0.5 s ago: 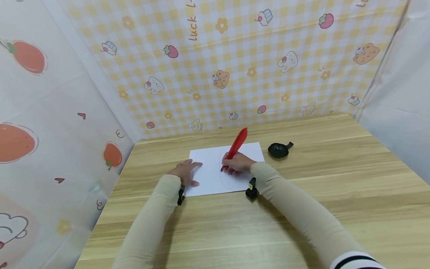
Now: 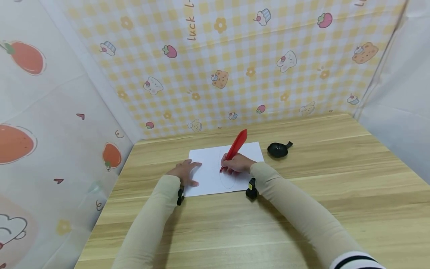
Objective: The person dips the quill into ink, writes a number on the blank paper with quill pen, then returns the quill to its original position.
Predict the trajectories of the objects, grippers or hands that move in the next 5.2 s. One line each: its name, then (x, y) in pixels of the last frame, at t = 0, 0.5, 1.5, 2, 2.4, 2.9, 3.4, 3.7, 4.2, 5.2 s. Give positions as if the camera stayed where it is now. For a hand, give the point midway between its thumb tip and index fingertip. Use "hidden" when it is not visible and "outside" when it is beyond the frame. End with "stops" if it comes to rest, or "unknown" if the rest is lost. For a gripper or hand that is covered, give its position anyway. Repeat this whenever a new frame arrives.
red feather quill pen: (235, 147) (234, 148) (239, 147) (247, 143) (256, 139) (267, 137) (278, 134) (287, 132) (298, 129) (305, 138)
right hand: (220, 166) (220, 168) (222, 165) (230, 160) (238, 156) (249, 152) (260, 148) (266, 144) (275, 140) (287, 141)

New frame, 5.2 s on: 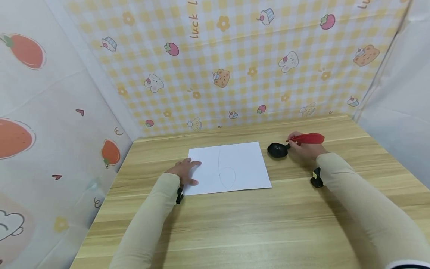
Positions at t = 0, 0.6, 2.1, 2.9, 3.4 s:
red feather quill pen: (306, 139) (303, 150) (301, 165) stops
right hand: (287, 142) (290, 144) (291, 149) (294, 149) (296, 147)

